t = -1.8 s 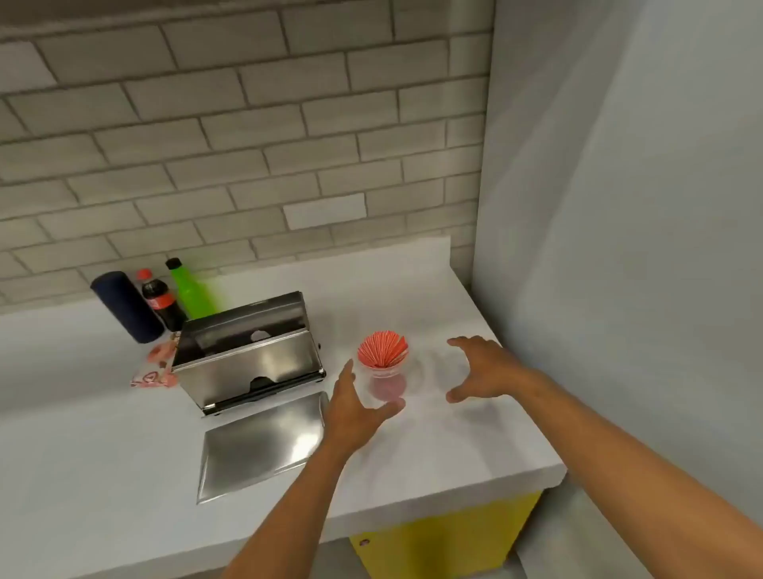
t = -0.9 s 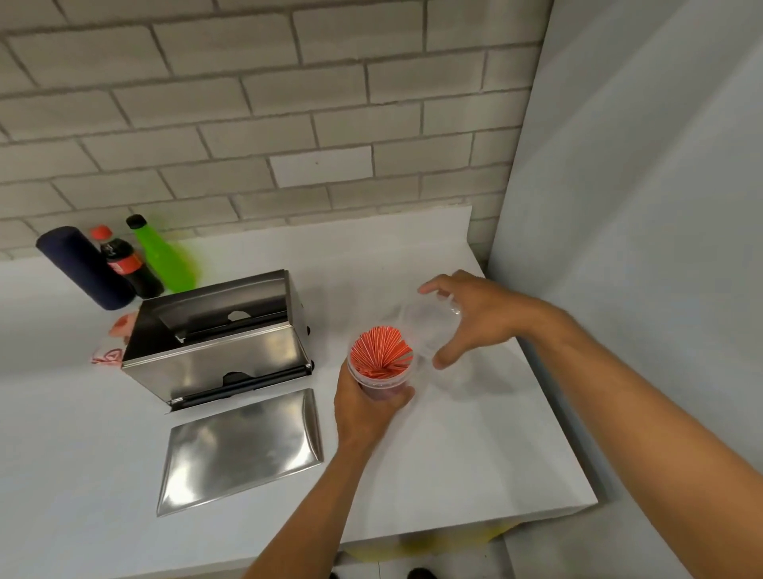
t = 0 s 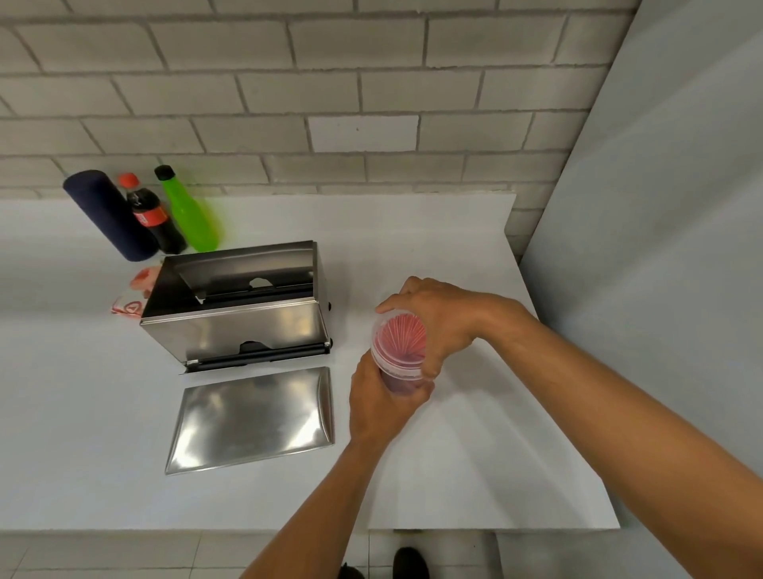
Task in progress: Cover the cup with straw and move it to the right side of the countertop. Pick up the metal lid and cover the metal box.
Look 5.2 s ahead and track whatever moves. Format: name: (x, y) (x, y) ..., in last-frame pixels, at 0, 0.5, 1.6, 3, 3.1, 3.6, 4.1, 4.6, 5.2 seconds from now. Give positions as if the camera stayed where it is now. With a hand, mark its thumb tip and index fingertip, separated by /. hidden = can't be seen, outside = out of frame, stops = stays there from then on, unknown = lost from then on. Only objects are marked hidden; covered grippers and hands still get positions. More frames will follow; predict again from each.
left hand: (437, 383)/(386, 343) (434, 381)/(389, 345) (437, 382)/(386, 344) (438, 382)/(389, 345) (437, 382)/(390, 345) (419, 397)/(369, 341) (202, 408)/(179, 394) (196, 426)/(182, 431) (187, 419)/(171, 436)
right hand: (427, 379)/(380, 307) (403, 385)/(391, 308) (430, 383)/(378, 312) (423, 389)/(384, 309) (423, 389)/(385, 307) (406, 385)/(377, 293) (298, 401)/(301, 364) (310, 407)/(317, 409) (308, 410)/(332, 397)

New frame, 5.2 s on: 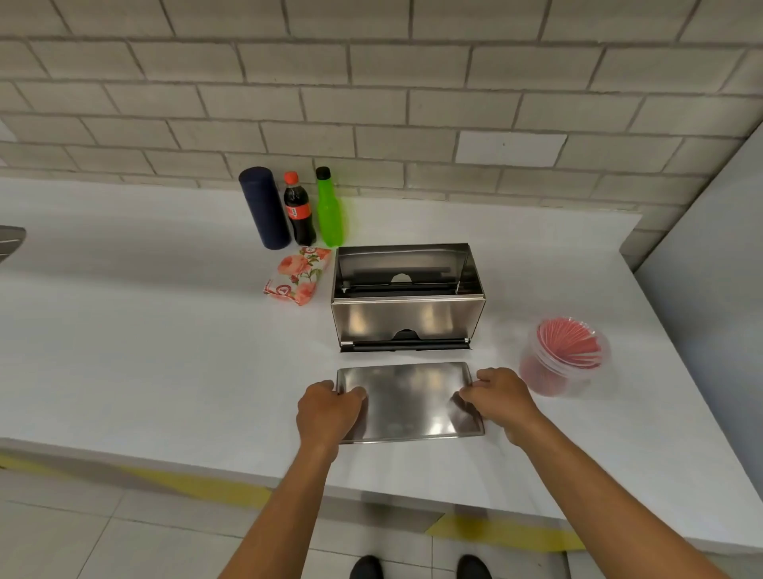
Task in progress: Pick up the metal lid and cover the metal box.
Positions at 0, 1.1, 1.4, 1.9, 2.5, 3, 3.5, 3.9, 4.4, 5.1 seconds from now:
rectangular metal lid: (408, 402) (403, 402) (404, 400) (403, 402) (402, 400) (397, 329) (409, 262) stops
left hand: (358, 392)/(348, 405) (359, 407)/(346, 403) (357, 408)/(345, 408) (357, 406)/(347, 390) (353, 410)/(332, 383) (334, 340)/(312, 315) (355, 265)/(334, 251) (358, 266)/(338, 253) (358, 262)/(342, 252) (357, 264)/(342, 260)
right hand: (466, 397)/(479, 389) (465, 399)/(470, 392) (465, 396)/(463, 394) (469, 392)/(470, 390) (468, 394)/(469, 374) (474, 326)/(480, 299) (478, 258)/(484, 242) (472, 257)/(474, 244) (469, 257)/(473, 249) (468, 260)/(471, 258)

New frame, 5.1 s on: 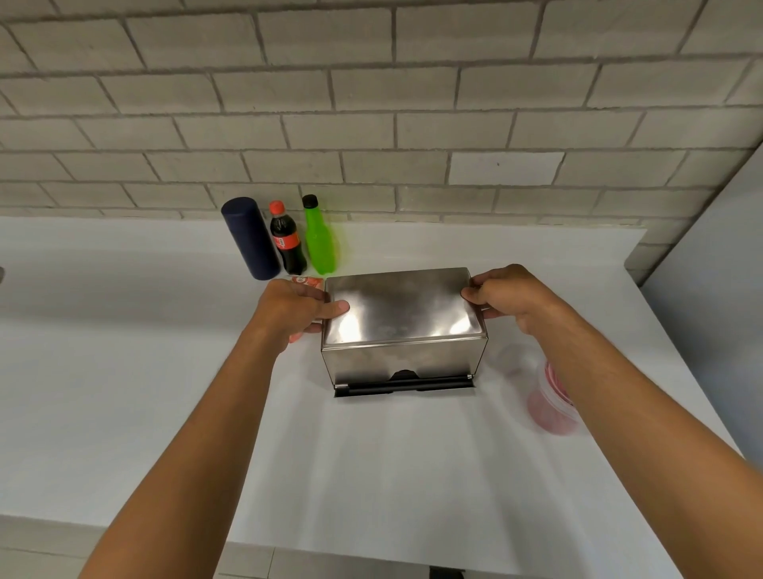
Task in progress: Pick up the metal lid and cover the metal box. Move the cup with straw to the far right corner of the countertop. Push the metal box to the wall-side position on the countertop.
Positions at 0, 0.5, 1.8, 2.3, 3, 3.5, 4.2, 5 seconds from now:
clear plastic cup with red straws: (553, 400) (553, 400) (583, 403) (609, 358) (592, 287) (579, 263) stops
clear round plastic lid: (554, 378) hidden (590, 384) (615, 344) (598, 271) (586, 248) stops
left hand: (347, 306)/(331, 301) (348, 307)/(332, 305) (564, 432)/(552, 378) (583, 387)/(569, 352) (584, 309)/(573, 286) (574, 281)/(562, 260) (558, 306)/(554, 277) (389, 299)/(343, 252)
right hand: (467, 295)/(469, 293) (467, 297)/(467, 297) (573, 440)/(601, 396) (618, 391)/(614, 350) (594, 313)/(595, 282) (581, 288)/(585, 259) (592, 308)/(598, 287) (476, 377)/(487, 311)

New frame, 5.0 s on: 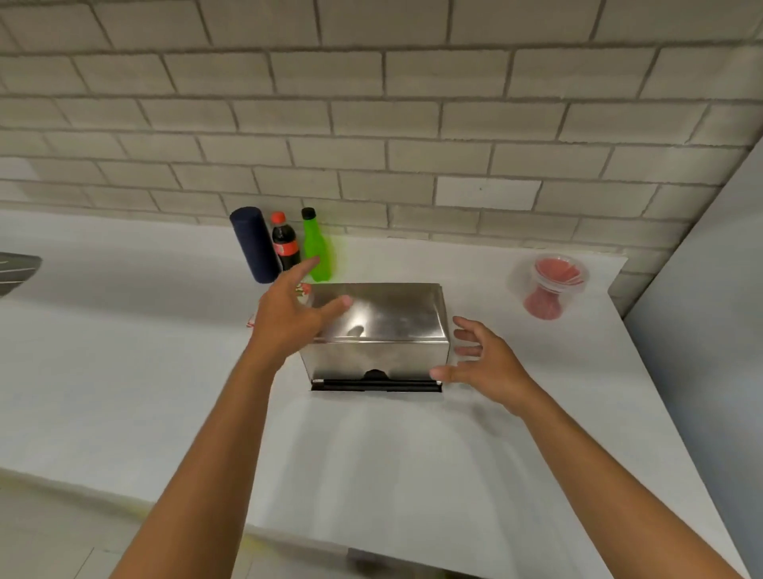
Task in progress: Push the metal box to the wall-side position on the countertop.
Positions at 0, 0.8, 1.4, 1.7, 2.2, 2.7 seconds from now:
rectangular metal lid: (377, 313) (381, 313) (418, 282) (427, 265) (428, 252) (428, 251)
stainless steel dispenser box: (377, 346) (374, 347) (410, 312) (421, 293) (424, 278) (425, 276)
left hand: (352, 296)/(319, 254) (319, 358)/(317, 346) (369, 322)/(358, 308) (380, 302)/(372, 293) (383, 290)/(380, 285) (384, 287)/(380, 280)
right hand: (431, 376)/(453, 319) (409, 361)/(428, 349) (443, 322)/(458, 324) (454, 301)/(472, 306) (461, 288)/(474, 293) (465, 285)/(475, 286)

